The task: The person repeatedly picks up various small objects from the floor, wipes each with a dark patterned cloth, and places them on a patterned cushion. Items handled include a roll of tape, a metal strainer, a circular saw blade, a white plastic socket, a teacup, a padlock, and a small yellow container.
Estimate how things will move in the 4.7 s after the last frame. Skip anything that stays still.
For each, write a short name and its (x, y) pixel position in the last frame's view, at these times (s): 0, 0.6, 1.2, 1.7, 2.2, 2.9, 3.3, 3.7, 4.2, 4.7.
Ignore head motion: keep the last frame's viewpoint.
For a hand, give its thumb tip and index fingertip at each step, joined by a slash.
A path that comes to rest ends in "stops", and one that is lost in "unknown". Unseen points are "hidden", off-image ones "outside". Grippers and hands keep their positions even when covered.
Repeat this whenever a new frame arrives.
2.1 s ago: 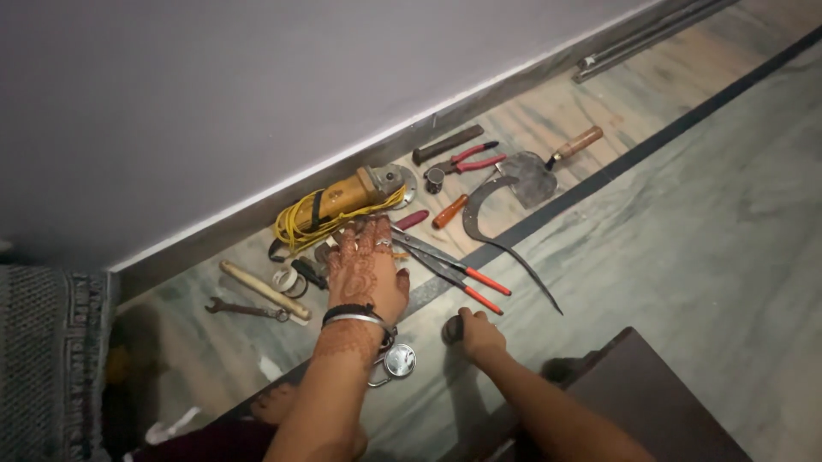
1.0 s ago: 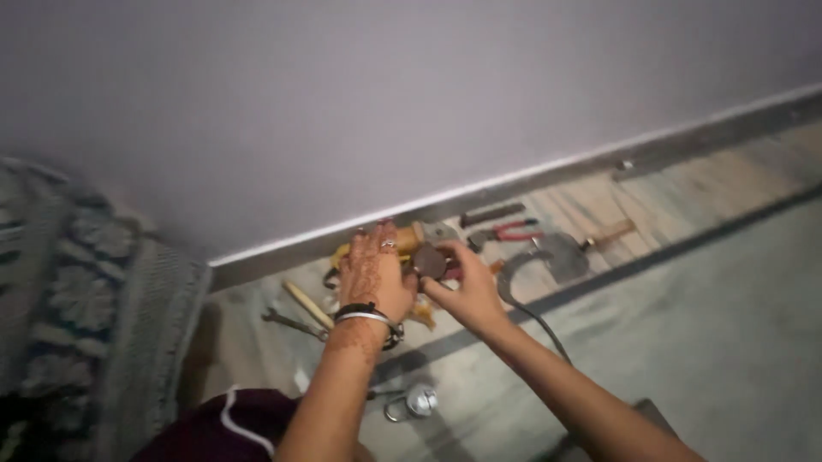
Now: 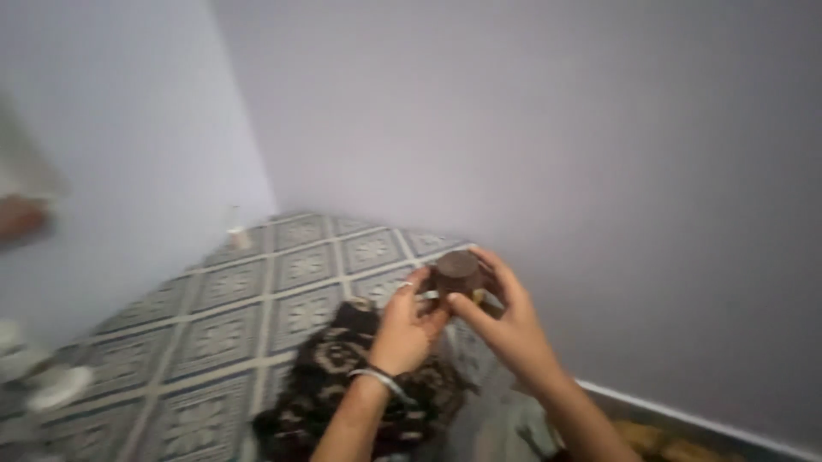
small yellow jar with brown lid: (459, 276) (347, 314) (369, 292) (346, 300) (367, 308) (373, 315) (388, 308) (380, 318) (413, 301) (312, 316)
dark patterned cloth: (353, 385) (360, 383) (357, 378) (381, 372) (380, 383) (382, 375) (378, 368) (377, 385) (370, 381) (367, 376)
left hand: (449, 304)/(436, 270) (323, 299)/(320, 293) (368, 284)/(373, 273) (353, 281)/(366, 277) (371, 263)/(371, 265) (364, 270)/(375, 275) (327, 265)/(334, 267) (390, 267)/(385, 258) (368, 299)/(368, 283) (341, 298)/(324, 262)
right hand: (454, 298)/(470, 251) (385, 320)/(395, 286) (387, 295)/(398, 276) (388, 295)/(392, 271) (393, 303)/(406, 272) (404, 305)/(396, 274) (402, 305)/(426, 265) (406, 317)/(419, 267) (418, 299)/(446, 270) (366, 312)/(396, 262)

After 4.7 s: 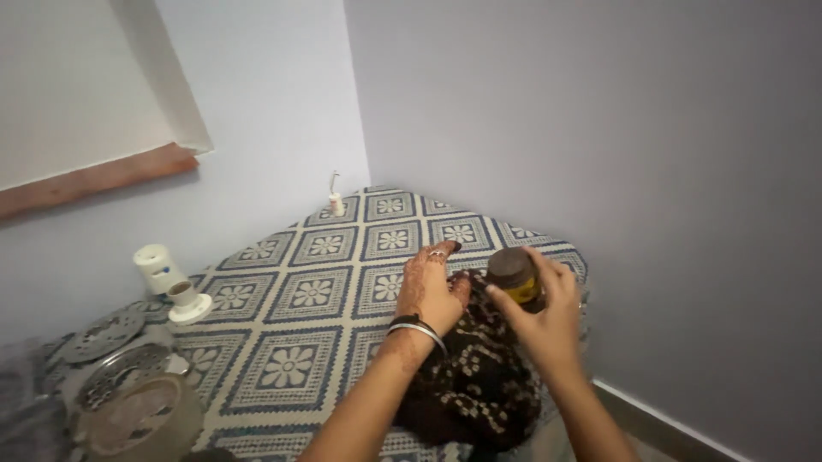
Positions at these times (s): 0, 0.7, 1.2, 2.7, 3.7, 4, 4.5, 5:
small yellow jar with brown lid: (514, 277) (304, 292) (207, 301) (206, 319) (218, 329) stops
left hand: (467, 277)/(453, 241) (314, 305)/(310, 270) (223, 311)/(201, 287) (219, 323)/(192, 300) (510, 320)/(496, 266) (642, 359)/(630, 306) (732, 448)/(724, 400) (684, 416)/(691, 394)
right hand: (490, 294)/(527, 250) (304, 317)/(331, 264) (267, 351)/(277, 309) (272, 359)/(280, 339) (575, 365)/(552, 329) (738, 400)/(705, 361) outside outside

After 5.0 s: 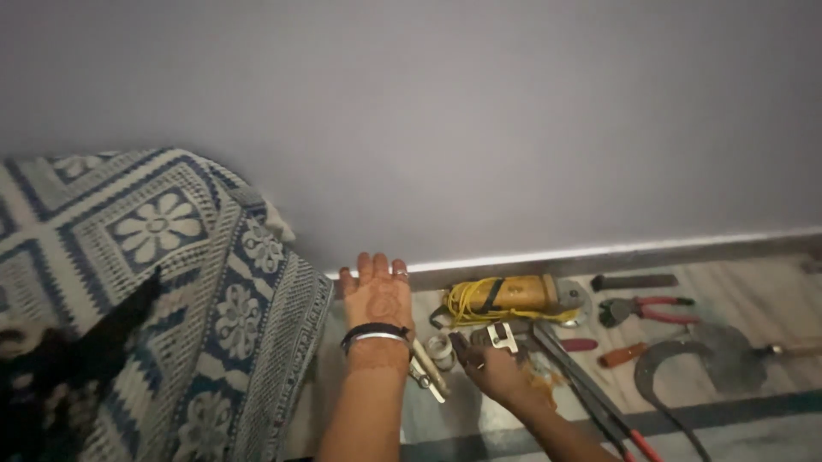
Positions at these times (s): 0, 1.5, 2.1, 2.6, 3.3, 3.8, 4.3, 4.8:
dark patterned cloth: (58, 391) (58, 391) (58, 391) (84, 425) (98, 408) outside outside outside
white tape roll: (438, 345) (404, 319) (44, 354) outside outside outside outside outside
left hand: (391, 297)/(392, 264) (345, 324)/(340, 293) (16, 422)/(13, 363) outside outside outside outside outside
right hand: (468, 366)/(463, 357) (403, 335)/(422, 318) (78, 391)/(102, 324) outside outside outside outside outside

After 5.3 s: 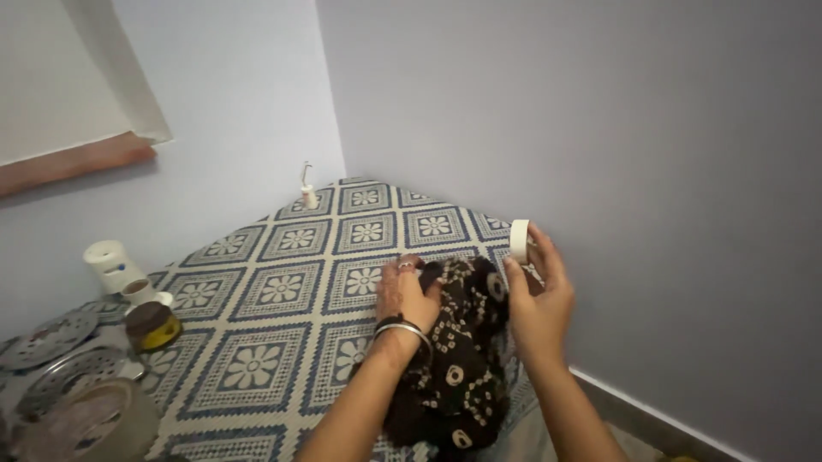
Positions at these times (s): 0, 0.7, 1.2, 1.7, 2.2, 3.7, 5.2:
white tape roll: (519, 240) (277, 342) (193, 355) (177, 348) (184, 350) stops
left hand: (435, 282)/(414, 260) (286, 309)/(287, 315) (195, 350)/(192, 338) (172, 345)/(158, 341) (178, 348)/(158, 342) (417, 300)/(419, 264) (655, 426)/(649, 413)
right hand: (509, 261)/(531, 225) (292, 375)/(275, 349) (197, 382)/(167, 373) (204, 378)/(190, 363) (213, 381)/(200, 368) (505, 331)/(499, 301) outside

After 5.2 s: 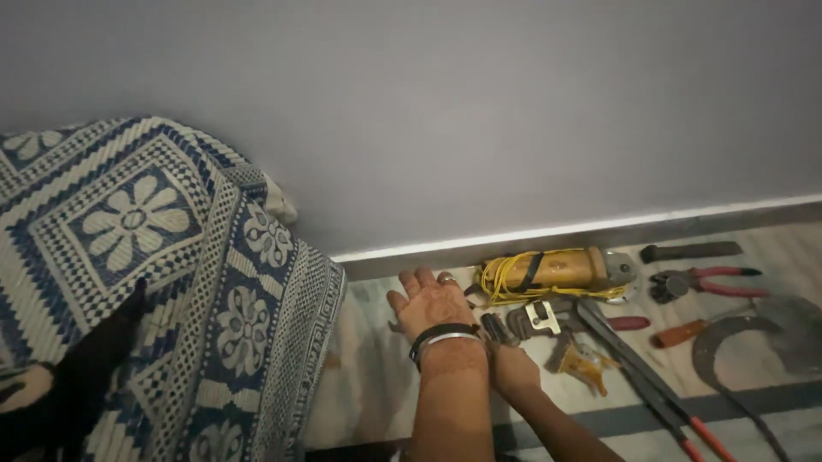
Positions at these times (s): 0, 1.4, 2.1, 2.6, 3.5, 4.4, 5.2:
dark patterned cloth: (51, 391) (51, 391) (74, 440) outside outside outside outside
black tape roll: hidden (305, 290) outside outside hidden outside hidden
left hand: (449, 298)/(440, 280) (249, 374)/(200, 284) outside outside outside outside unknown
right hand: (490, 357)/(487, 352) (333, 385)/(324, 319) unknown

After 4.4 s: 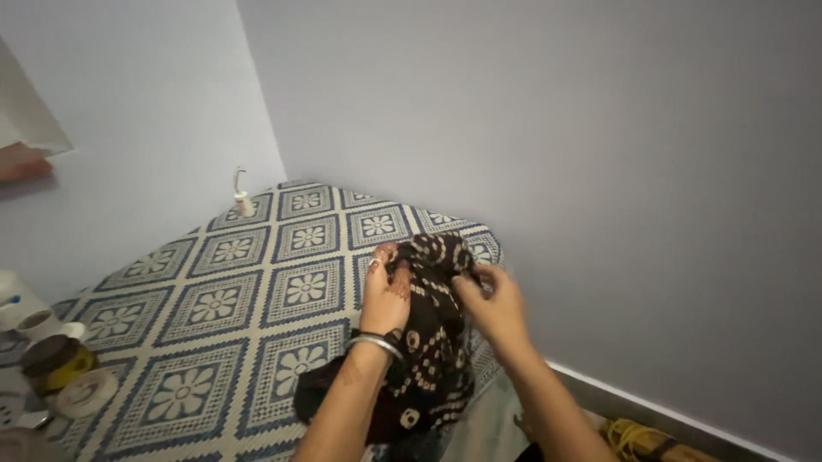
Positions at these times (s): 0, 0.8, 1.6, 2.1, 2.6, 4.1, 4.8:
dark patterned cloth: (421, 340) (401, 349) (401, 349) (401, 349) (401, 349) (401, 349) hidden
black tape roll: (477, 278) (341, 318) (122, 407) (120, 402) (120, 409) hidden hidden
left hand: (403, 262)/(399, 244) (254, 306)/(248, 290) (73, 407)/(63, 380) (80, 412)/(69, 385) (96, 401)/(81, 374) outside/(678, 427) outside
right hand: (457, 278)/(474, 265) (335, 336)/(342, 298) (111, 433)/(107, 368) (105, 433)/(108, 366) (129, 400)/(136, 339) outside outside

